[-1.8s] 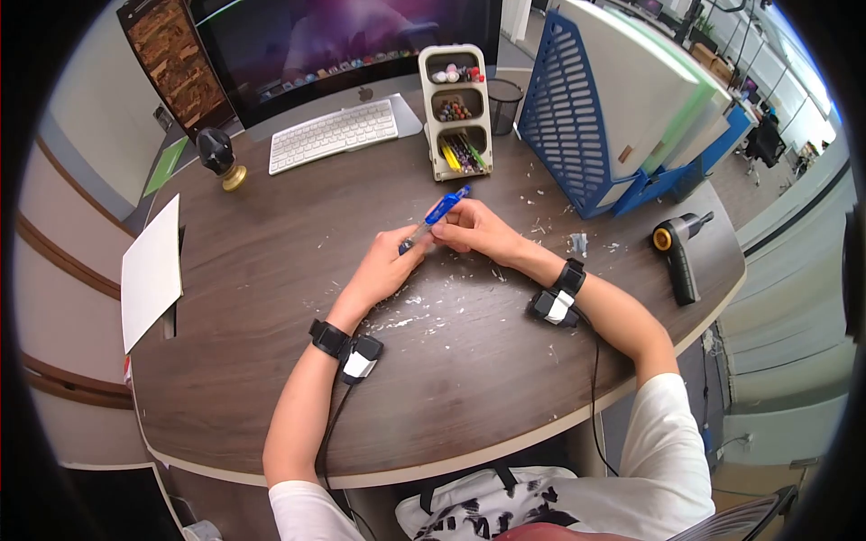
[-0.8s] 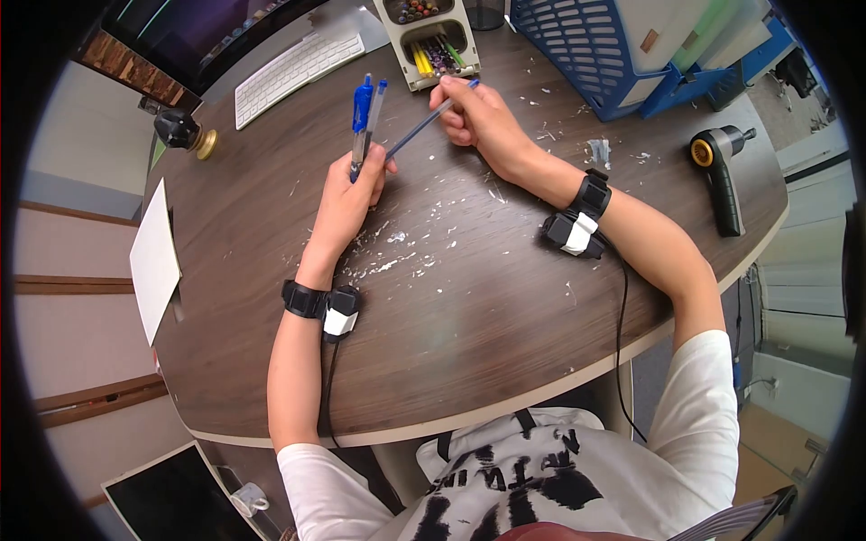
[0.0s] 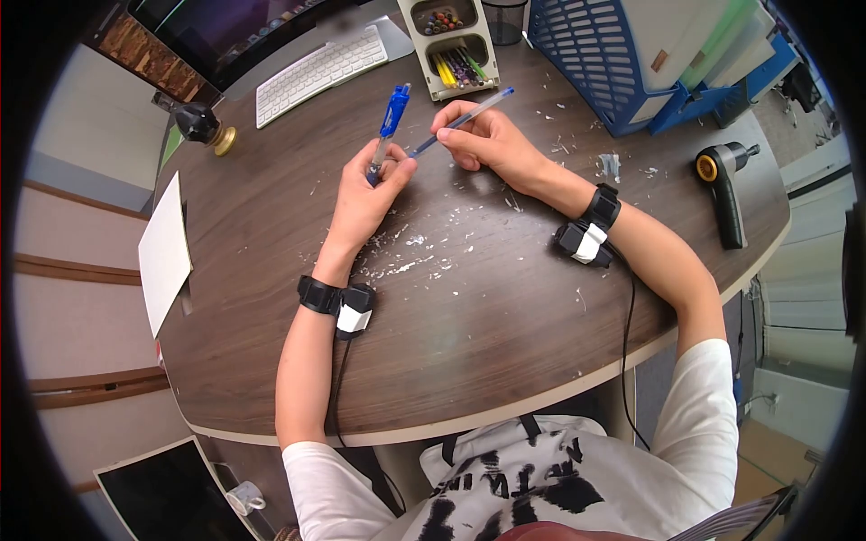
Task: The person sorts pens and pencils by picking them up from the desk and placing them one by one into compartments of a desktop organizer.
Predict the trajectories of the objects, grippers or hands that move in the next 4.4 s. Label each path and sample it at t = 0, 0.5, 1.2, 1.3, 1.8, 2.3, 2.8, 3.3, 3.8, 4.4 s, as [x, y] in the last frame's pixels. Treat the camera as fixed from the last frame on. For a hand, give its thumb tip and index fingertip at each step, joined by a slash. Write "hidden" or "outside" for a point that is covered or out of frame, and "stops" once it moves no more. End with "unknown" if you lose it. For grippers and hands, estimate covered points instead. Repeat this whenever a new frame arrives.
blue retractable pen: [386, 137] [351, 130] [347, 129] [342, 131] [311, 131] [322, 128] [348, 125] [429, 150] [443, 132] [440, 134]
thin blue pen refill: [461, 120] [410, 142] [413, 160] [412, 158] [408, 133] outside outside hidden hidden hidden
thin blue pen refill: hidden hidden [355, 124] [350, 125] [318, 126] [331, 123] [356, 119] hidden hidden [431, 128]
left hand: [413, 160]/[405, 163] [382, 142]/[394, 143] [367, 136]/[392, 148] [365, 136]/[392, 149] [334, 132]/[370, 140] [346, 132]/[371, 139] [366, 136]/[386, 148] [421, 172]/[411, 168] [409, 157]/[410, 164] [398, 151]/[408, 158]
right hand: [440, 136]/[435, 136] [434, 148]/[440, 181] [428, 166]/[418, 179] [427, 164]/[415, 175] [444, 130]/[446, 127] outside outside [423, 148]/[415, 155] [443, 124]/[433, 129] [438, 129]/[423, 133]

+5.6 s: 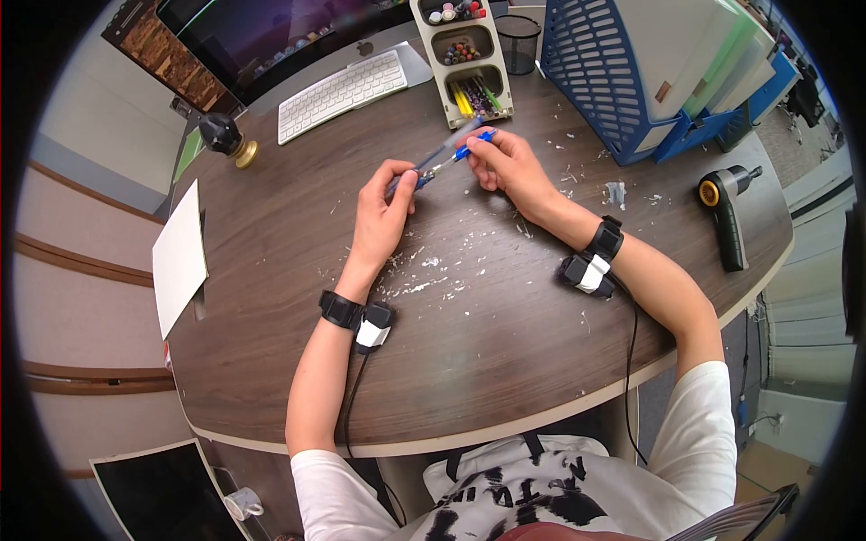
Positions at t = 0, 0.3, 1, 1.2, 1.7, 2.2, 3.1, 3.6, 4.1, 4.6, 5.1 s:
blue retractable pen: [451, 161] [460, 176] [476, 203] [475, 207] [471, 192] outside [438, 16] stops
thin blue pen refill: [436, 153] [417, 141] [413, 144] [413, 144] [380, 125] [375, 127] [376, 167] [396, 165] [403, 163] [413, 173] [411, 179]
left hand: [418, 177]/[417, 180] [400, 166]/[406, 171] [399, 167]/[405, 170] [399, 165]/[405, 169] [380, 166]/[389, 169] [381, 164]/[383, 161] [413, 173]/[416, 168] [365, 160]/[371, 157] [371, 164]/[374, 156] [384, 167]/[384, 156] [386, 167]/[391, 161]
right hand: [468, 139]/[463, 154] [466, 142]/[450, 145] [452, 167]/[438, 161] [452, 170]/[438, 162] [465, 152]/[456, 155] outside [429, 166]/[427, 163] [446, 150]/[437, 164] [445, 150]/[434, 163] [446, 152]/[438, 171] [442, 168]/[440, 186]

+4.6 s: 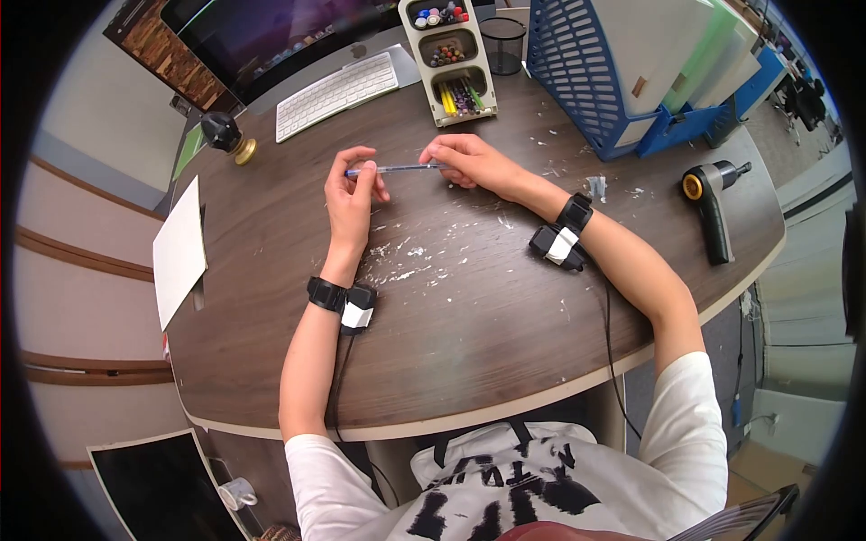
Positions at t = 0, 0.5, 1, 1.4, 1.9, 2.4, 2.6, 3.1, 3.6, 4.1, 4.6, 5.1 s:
thin blue pen refill: [399, 168] [398, 174] [400, 179] [402, 180] [410, 185] [406, 186] [405, 186] [408, 183] [408, 181] [406, 183] [405, 177] [404, 168]
left hand: [372, 162]/[373, 153] [374, 162]/[379, 157] [375, 172]/[381, 157] [379, 174]/[387, 161] [385, 174]/[393, 166] [388, 175]/[397, 173] [385, 171]/[395, 172] [381, 161]/[394, 169] [388, 164]/[388, 159] [379, 161]/[390, 163] [377, 160]/[384, 161] [371, 158]/[380, 158]
right hand: [430, 147]/[423, 166] [425, 163]/[425, 180] [424, 183]/[430, 186] [426, 174]/[434, 189] [427, 167]/[445, 198] [425, 176]/[446, 201] [424, 177]/[445, 201] [426, 178]/[439, 197] [423, 179]/[431, 199] [422, 180]/[436, 200] [422, 185]/[427, 196] [426, 170]/[426, 170]

